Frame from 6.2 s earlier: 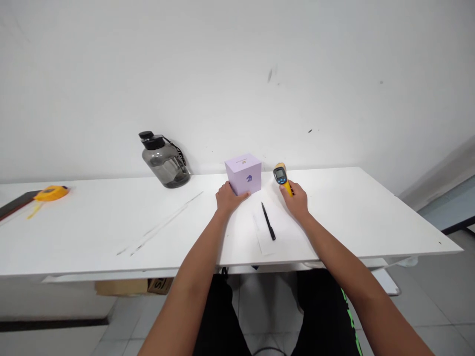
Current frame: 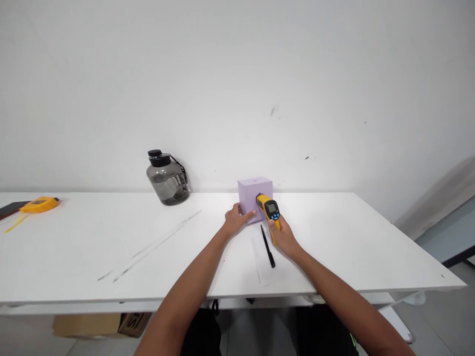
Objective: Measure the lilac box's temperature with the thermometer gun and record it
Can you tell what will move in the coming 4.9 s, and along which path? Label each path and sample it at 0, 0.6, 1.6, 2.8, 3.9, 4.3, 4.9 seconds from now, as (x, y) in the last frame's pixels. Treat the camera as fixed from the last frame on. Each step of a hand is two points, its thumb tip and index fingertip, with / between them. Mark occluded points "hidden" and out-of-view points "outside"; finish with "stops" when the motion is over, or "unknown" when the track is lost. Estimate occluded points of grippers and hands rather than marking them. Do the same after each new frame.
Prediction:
yellow thermometer gun: (270, 211) (284, 205) (288, 214) stops
black pen: (268, 246) (268, 246) (271, 253) (280, 236) stops
right hand: (269, 218)/(266, 219) (281, 214)/(288, 207) (265, 241)/(260, 240) (258, 237)/(264, 251) (259, 242)/(265, 254) (261, 237)/(264, 250) (260, 237)/(265, 250)

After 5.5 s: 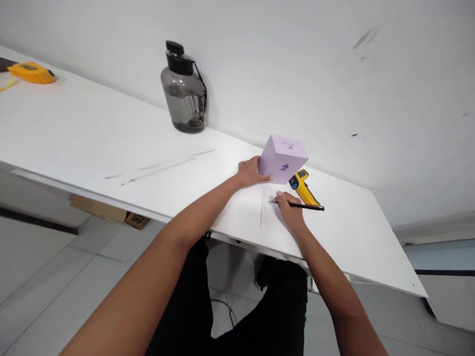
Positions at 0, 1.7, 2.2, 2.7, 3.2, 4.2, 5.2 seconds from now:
lilac box: (283, 159) (277, 158) (270, 133) (266, 138) (270, 132) (258, 131) (278, 157)
black pen: (299, 205) (266, 200) stops
left hand: (272, 178)/(263, 160) (270, 160)/(260, 156) (264, 151)/(243, 136) (257, 140)/(264, 146) (271, 155)/(255, 137) (253, 141)/(249, 141) (273, 167)/(257, 132)
right hand: (275, 191)/(272, 203) (293, 188)/(301, 180) (289, 188)/(301, 180) (292, 188)/(300, 180) (294, 188)/(300, 181) (301, 184)/(308, 179) (297, 183)/(302, 174)

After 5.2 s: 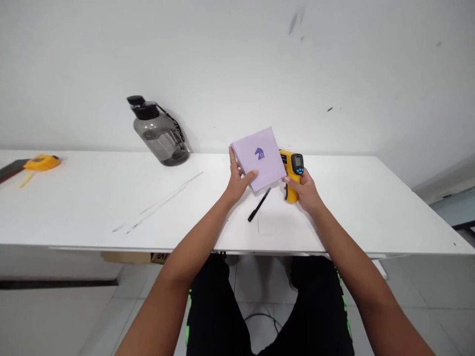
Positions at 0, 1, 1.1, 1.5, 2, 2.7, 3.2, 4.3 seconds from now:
lilac box: (258, 159) (257, 161) (252, 159) (232, 158) (250, 161) (254, 162) (240, 157) (239, 157)
yellow thermometer gun: (292, 171) (295, 172) (293, 172) (278, 179) (274, 180) (277, 179) (297, 171) (304, 170)
left hand: (256, 171)/(230, 144) (254, 166)/(239, 155) (258, 171)/(231, 151) (245, 163)/(214, 148) (255, 172)/(232, 151) (258, 175)/(235, 152) (250, 169)/(220, 150) (246, 169)/(220, 148)
right hand: (284, 178)/(289, 167) (283, 180)/(293, 169) (282, 180)/(293, 170) (270, 191)/(286, 169) (268, 195)/(283, 169) (270, 193)/(287, 166) (282, 181)/(305, 160) (290, 176)/(311, 161)

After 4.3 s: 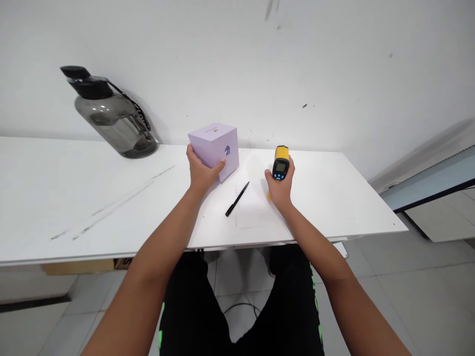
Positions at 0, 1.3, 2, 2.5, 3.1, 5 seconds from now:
lilac box: (215, 150) (212, 150) (222, 152) (223, 151) (222, 150) (228, 148)
yellow thermometer gun: (281, 164) (276, 165) (276, 165) (276, 164) (280, 163) (261, 169)
left hand: (223, 163)/(193, 141) (221, 158)/(189, 142) (231, 169)/(202, 143) (231, 170)/(202, 145) (230, 168)/(198, 141) (230, 173)/(201, 146)
right hand: (267, 171)/(287, 155) (263, 172)/(283, 155) (262, 171)/(282, 155) (262, 172)/(281, 155) (268, 170)/(283, 156) (261, 184)/(259, 170)

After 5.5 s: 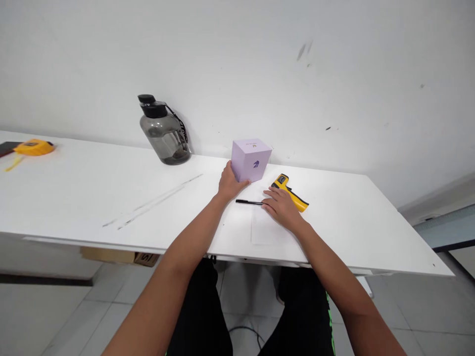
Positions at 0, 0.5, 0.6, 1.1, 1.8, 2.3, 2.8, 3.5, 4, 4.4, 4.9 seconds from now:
black pen: (252, 203) (285, 196) (284, 199) (282, 217) (277, 215) (276, 215) (278, 214) (278, 213) (278, 213) (279, 213) (283, 211)
right hand: (263, 204)/(261, 204) (271, 198)/(273, 198) (269, 198)/(269, 200) (262, 210)/(258, 212) (253, 214)/(259, 226) (253, 217)/(259, 228) (255, 216)/(262, 227) (255, 214)/(261, 227) (255, 215)/(260, 226) (256, 213)/(262, 225) (258, 207)/(263, 218)

